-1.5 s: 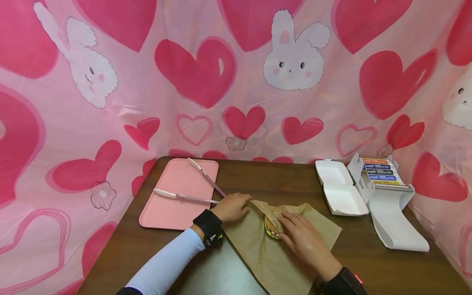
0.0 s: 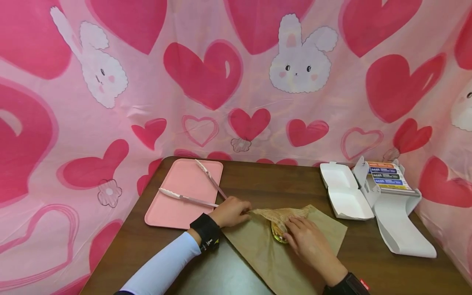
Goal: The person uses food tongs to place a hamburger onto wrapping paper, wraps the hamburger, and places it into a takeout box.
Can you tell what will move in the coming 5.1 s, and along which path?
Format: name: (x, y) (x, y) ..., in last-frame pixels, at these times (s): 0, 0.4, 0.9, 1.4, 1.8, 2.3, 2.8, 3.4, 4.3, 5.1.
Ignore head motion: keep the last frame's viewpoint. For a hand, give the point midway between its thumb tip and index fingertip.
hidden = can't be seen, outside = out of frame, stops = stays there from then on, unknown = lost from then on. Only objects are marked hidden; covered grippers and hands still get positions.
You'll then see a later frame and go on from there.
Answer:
pink food tongs: (205, 189) (205, 189) (203, 191) (198, 194) stops
left hand: (247, 216) (246, 212) (235, 224) (225, 228) (228, 227) (249, 212) (244, 212) (264, 218) (281, 232) (282, 229)

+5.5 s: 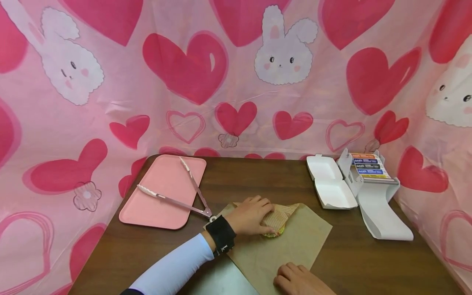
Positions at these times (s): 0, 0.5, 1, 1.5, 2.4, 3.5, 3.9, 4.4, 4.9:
brown wrapping paper: (274, 244) (276, 243) (276, 238) (277, 227) (277, 221) (279, 222) (278, 224) stops
left hand: (271, 223) (271, 224) (272, 223) (272, 221) (271, 210) (272, 231) (269, 229) (271, 228) (266, 228)
right hand: outside (278, 288) (281, 269) (284, 229) (279, 207) (279, 204) (276, 209) (274, 222) (275, 227)

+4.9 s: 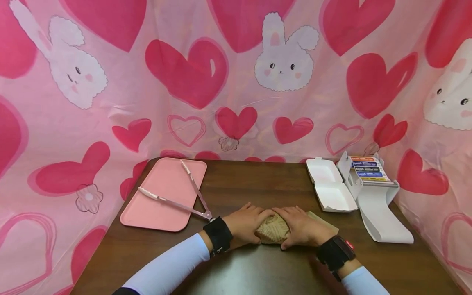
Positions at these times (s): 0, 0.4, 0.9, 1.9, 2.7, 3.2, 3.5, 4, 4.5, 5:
brown wrapping paper: (274, 228) (274, 228) (275, 228) (277, 227) (285, 229) (287, 229) (286, 227) (272, 228) stops
right hand: (274, 229) (275, 229) (278, 228) (280, 227) (321, 226) (323, 228) (315, 216) (285, 215) (270, 220) (270, 223)

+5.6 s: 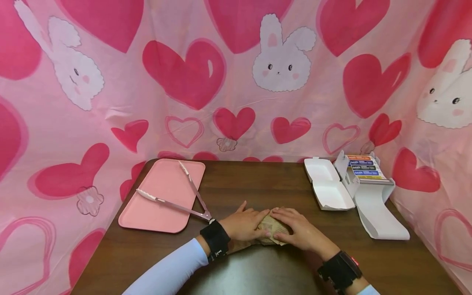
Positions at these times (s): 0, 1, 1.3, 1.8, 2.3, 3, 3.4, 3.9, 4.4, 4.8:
brown wrapping paper: (270, 227) (256, 232) (258, 231) (260, 232) (260, 231) (268, 227) stops
left hand: (267, 224) (230, 223) (224, 241) (231, 263) (235, 270) (251, 251) (264, 226) (264, 212) (261, 213) (259, 226)
right hand: (270, 227) (270, 228) (273, 226) (272, 221) (272, 220) (271, 219) (268, 225) (270, 227) (272, 237) (278, 236)

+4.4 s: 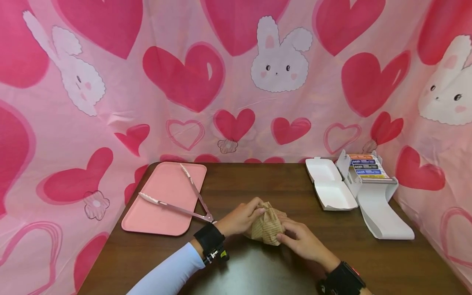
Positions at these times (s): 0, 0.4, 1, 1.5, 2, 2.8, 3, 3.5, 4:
left hand: (262, 214) (260, 226) (261, 224) (257, 224) (259, 233) (258, 232) (258, 232) (262, 237) (265, 239)
right hand: (273, 238) (279, 237) (279, 233) (285, 229) (284, 227) (283, 224) (279, 220) (275, 220) (275, 221)

